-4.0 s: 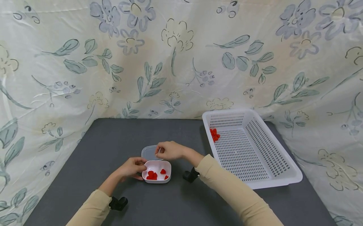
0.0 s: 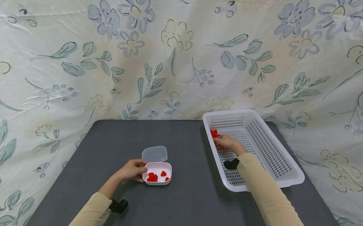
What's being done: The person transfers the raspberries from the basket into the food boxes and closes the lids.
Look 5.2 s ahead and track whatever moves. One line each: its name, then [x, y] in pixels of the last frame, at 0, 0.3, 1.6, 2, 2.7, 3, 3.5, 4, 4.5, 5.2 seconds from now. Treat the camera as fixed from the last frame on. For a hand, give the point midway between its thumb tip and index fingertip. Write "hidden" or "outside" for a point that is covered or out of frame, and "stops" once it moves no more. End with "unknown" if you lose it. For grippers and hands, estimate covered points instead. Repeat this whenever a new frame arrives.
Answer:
red raspberry: [216, 143] [217, 143] [217, 130] [208, 130] [187, 140] [180, 146] [168, 157] [163, 165] [162, 171] [165, 179]
right hand: [216, 141] [215, 140] [214, 127] [206, 128] [186, 139] [179, 145] [166, 157] [161, 165] [161, 173] [161, 175]

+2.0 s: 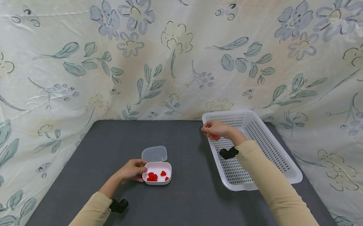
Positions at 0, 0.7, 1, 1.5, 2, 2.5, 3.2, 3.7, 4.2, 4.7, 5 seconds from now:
red raspberry: [206, 133] [185, 142] [177, 148] [165, 159] [159, 167] [159, 173] [161, 181] stops
right hand: [204, 131] [183, 141] [176, 147] [163, 159] [157, 167] [157, 175] [157, 177] [159, 157] [175, 135] [198, 125] [208, 126]

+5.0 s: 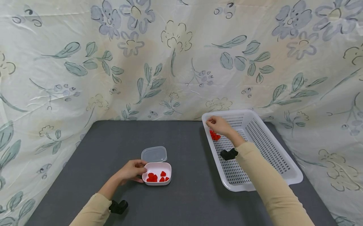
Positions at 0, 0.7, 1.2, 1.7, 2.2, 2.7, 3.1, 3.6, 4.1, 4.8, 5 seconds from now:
red raspberry: [216, 138] [216, 138] [216, 138] [216, 138] [215, 141] [216, 143] [216, 142] [216, 136] [214, 134] [190, 138] [184, 142]
right hand: [208, 123] [218, 132] [219, 135] [218, 138] [215, 140] [214, 141] [215, 139] [216, 134] [211, 130] [188, 136] [182, 140]

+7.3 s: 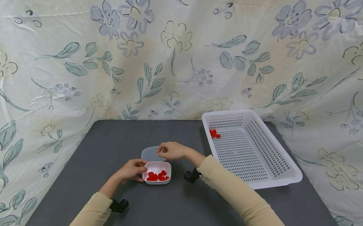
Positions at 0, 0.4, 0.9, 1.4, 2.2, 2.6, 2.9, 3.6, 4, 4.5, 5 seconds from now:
right hand: [159, 156] [169, 139] [188, 122] [209, 121] [215, 133] [215, 136] [215, 135] [215, 136] [213, 138] stops

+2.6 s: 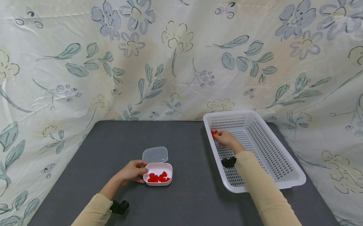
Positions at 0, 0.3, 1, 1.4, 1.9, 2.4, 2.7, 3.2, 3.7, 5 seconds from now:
red raspberry: [214, 137] [214, 137] [215, 139] [215, 141] [216, 143] [216, 141] [217, 137] [207, 136] [188, 143] [158, 170]
right hand: [217, 136] [216, 136] [216, 136] [215, 139] [215, 140] [216, 139] [217, 135] [207, 133] [187, 142] [156, 170]

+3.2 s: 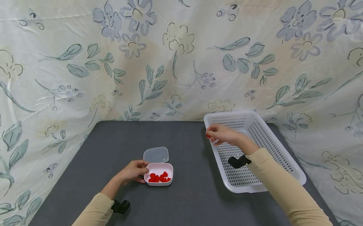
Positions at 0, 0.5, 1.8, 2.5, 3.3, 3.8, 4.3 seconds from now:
red raspberry: [208, 137] [188, 144] [158, 170] [161, 168] stops
right hand: [208, 134] [188, 142] [157, 171] [160, 156] [197, 118] [216, 121] [222, 129]

